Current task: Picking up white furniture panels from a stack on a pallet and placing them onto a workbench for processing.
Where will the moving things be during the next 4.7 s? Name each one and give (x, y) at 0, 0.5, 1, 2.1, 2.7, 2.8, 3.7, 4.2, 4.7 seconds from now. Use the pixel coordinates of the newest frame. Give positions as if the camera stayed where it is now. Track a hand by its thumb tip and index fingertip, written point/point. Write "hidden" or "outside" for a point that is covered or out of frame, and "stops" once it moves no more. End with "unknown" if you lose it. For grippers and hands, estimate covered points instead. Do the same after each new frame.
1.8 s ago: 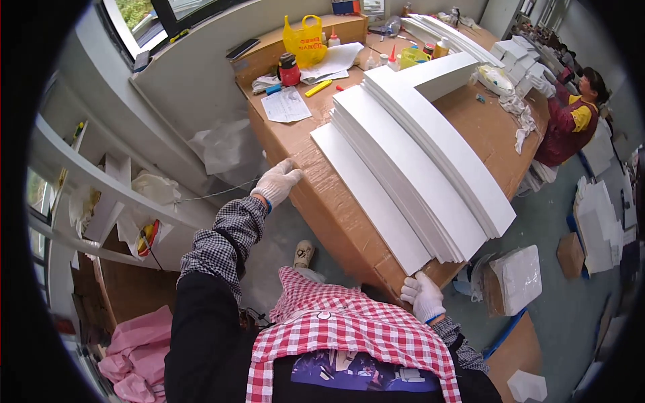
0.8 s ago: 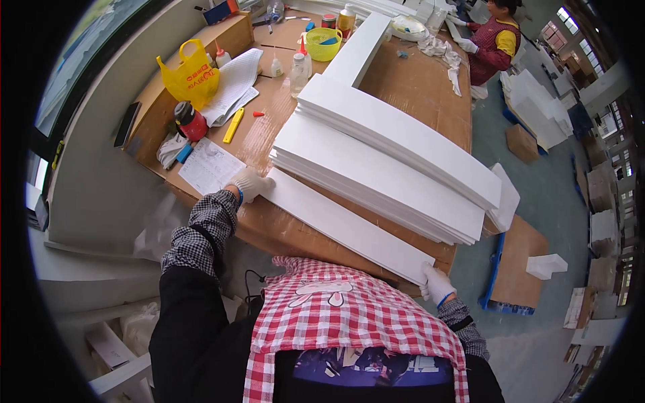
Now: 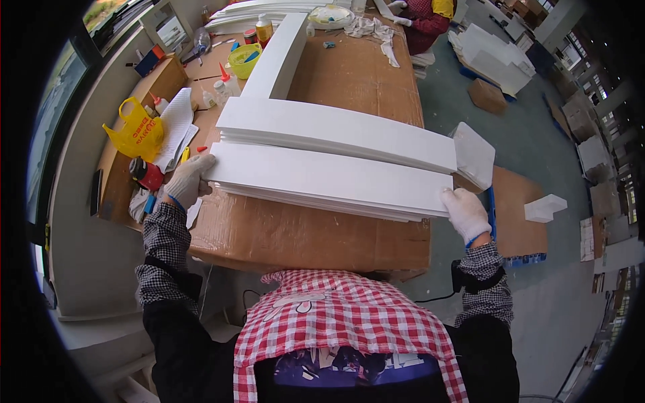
stack of long white panels: (324, 203) (330, 184) (325, 189) (340, 264) (360, 276) (360, 276) (386, 307) (467, 298) (499, 258)
left hand: (207, 153)/(209, 163) (216, 160)/(213, 157) (225, 162)/(229, 166) (220, 232)/(240, 237) (232, 254)/(254, 260) (234, 252)/(256, 257) (282, 232)/(299, 250) (422, 223)/(421, 239) (484, 186)/(486, 204)
right hand: (444, 192)/(450, 204) (433, 199)/(436, 187) (409, 220)/(411, 203) (436, 259)/(432, 246) (454, 233)/(437, 241) (456, 224)/(435, 237) (484, 299)/(467, 306) (519, 313)/(511, 309) (517, 298)/(522, 293)

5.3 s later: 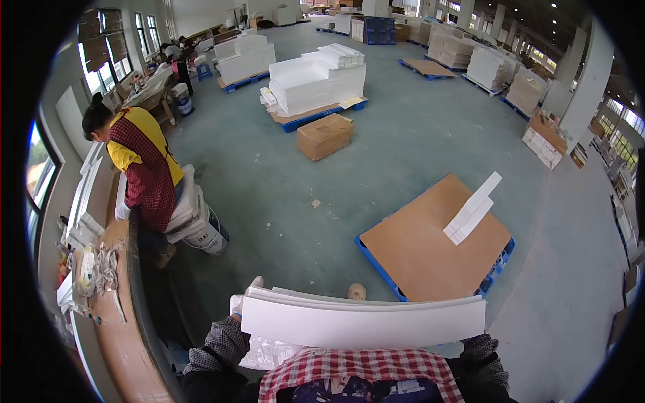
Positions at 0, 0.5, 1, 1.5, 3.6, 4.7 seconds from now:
stack of long white panels: (363, 320) (348, 175) (335, 110) (359, 83) (364, 40) (353, 43)
left hand: (256, 278)/(282, 291) (259, 189)/(280, 196) (278, 117)/(289, 128) (311, 84)/(318, 94) (360, 64)/(361, 64) (361, 58)/(361, 63)
right hand: (456, 307)/(460, 294) (433, 172)/(428, 178) (411, 130)/(407, 134) (419, 108)/(414, 113) (354, 39)/(357, 44) (339, 47)/(337, 50)

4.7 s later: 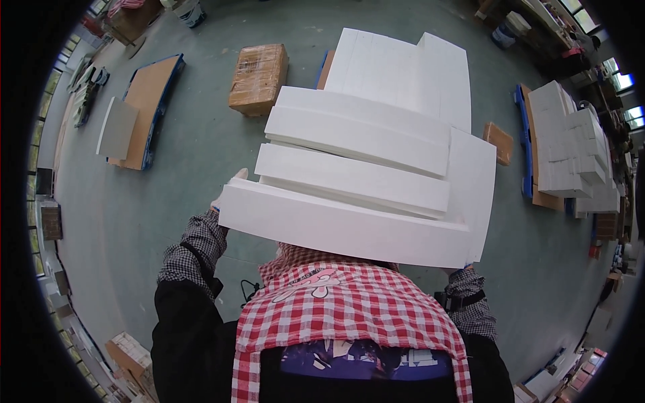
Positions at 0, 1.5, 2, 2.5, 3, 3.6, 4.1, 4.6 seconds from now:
stack of long white panels: (343, 228) (347, 209) (335, 204) (335, 204) (335, 204) hidden hidden hidden
left hand: (245, 170)/(261, 182) (263, 197)/(261, 182) (232, 238)/(240, 244) (205, 261)/(208, 259) (192, 284)/(200, 291) (147, 199)/(155, 203) (132, 138)/(135, 143) (133, 82)/(135, 88)
right hand: (435, 232)/(434, 227) (441, 231)/(447, 230) (390, 262)/(390, 271) (304, 252)/(319, 256) (253, 211)/(271, 210) (197, 116)/(209, 125) (176, 74)/(184, 79) (202, 43)/(208, 44)

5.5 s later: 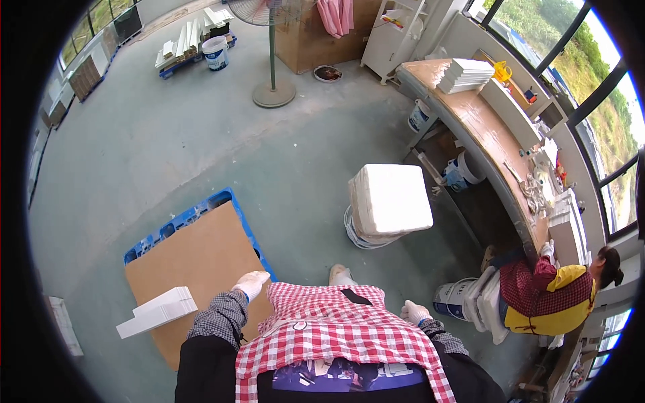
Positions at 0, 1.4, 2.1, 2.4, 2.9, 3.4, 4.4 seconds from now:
stack of long white panels: (466, 74) (466, 74) (471, 76) (471, 75) (470, 84) (467, 81) (464, 93)
left hand: (265, 277)/(266, 275) (417, 39)/(413, 60) (464, 73)/(459, 87) (460, 72)/(456, 87) (463, 73)/(456, 88) (460, 73)/(460, 86) (481, 81)/(476, 87)
right hand: (407, 302)/(404, 310) (472, 92)/(463, 103) (472, 81)/(463, 86) (470, 76)/(461, 83) (462, 92)/(453, 97) (460, 87)/(452, 88) (453, 102)/(449, 99)

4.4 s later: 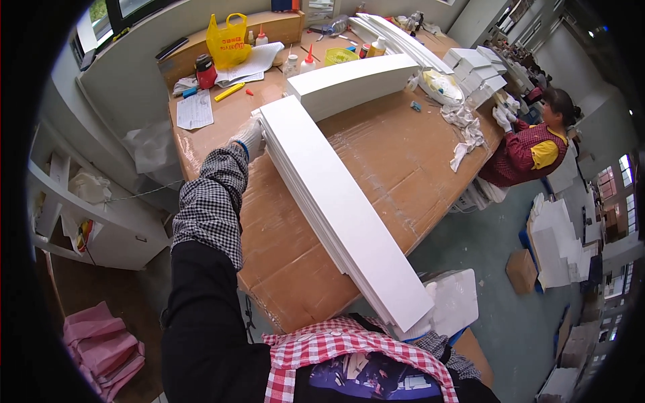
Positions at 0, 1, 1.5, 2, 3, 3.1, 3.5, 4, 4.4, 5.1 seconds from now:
stack of long white panels: (341, 207) (331, 203) (351, 262) (396, 344) (504, 359) (509, 355) (535, 327) (552, 309) (567, 297) (576, 299)
left hand: (262, 113)/(269, 129) (242, 122)/(258, 130) (228, 158)/(245, 159) (302, 237)/(310, 230) (498, 286)/(500, 290) (502, 283)/(505, 287) (531, 265)/(531, 270) (546, 257)/(551, 259) (566, 256)/(566, 260) (577, 265)/(575, 269)
right hand: (436, 285)/(402, 275) (442, 259)/(411, 257) (459, 295)/(444, 309) (465, 369)/(453, 365) (502, 401)/(495, 395) (506, 398)/(498, 392) (529, 371)/(522, 366) (548, 350)/(545, 344) (559, 338)/(554, 334) (569, 329)/(567, 329)

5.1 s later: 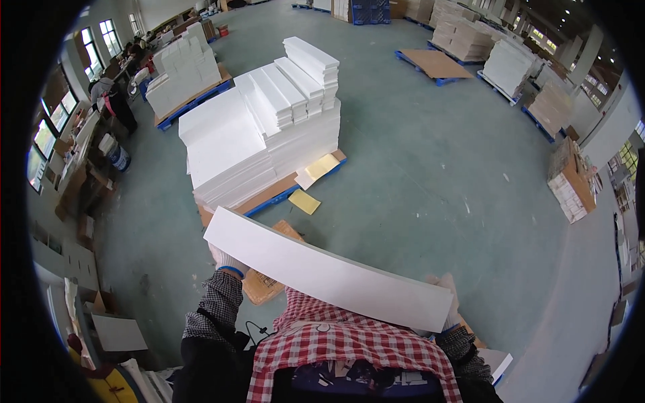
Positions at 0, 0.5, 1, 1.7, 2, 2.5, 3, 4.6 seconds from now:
stack of long white panels: (324, 274) (324, 175) (311, 109) (301, 87) (299, 83) stops
left hand: (215, 230)/(233, 220) (240, 158)/(254, 153) (250, 98)/(263, 99) (269, 67)/(277, 70) (275, 64)/(283, 66) (275, 62)/(284, 65) (278, 63)/(285, 67) (282, 71)/(291, 75)
right hand: (440, 276)/(435, 290) (420, 173)/(417, 179) (377, 117)/(379, 118) (340, 100)/(338, 109) (340, 99)/(334, 110) (334, 98)/(329, 100) (332, 93)/(326, 93) (354, 72)/(350, 86)

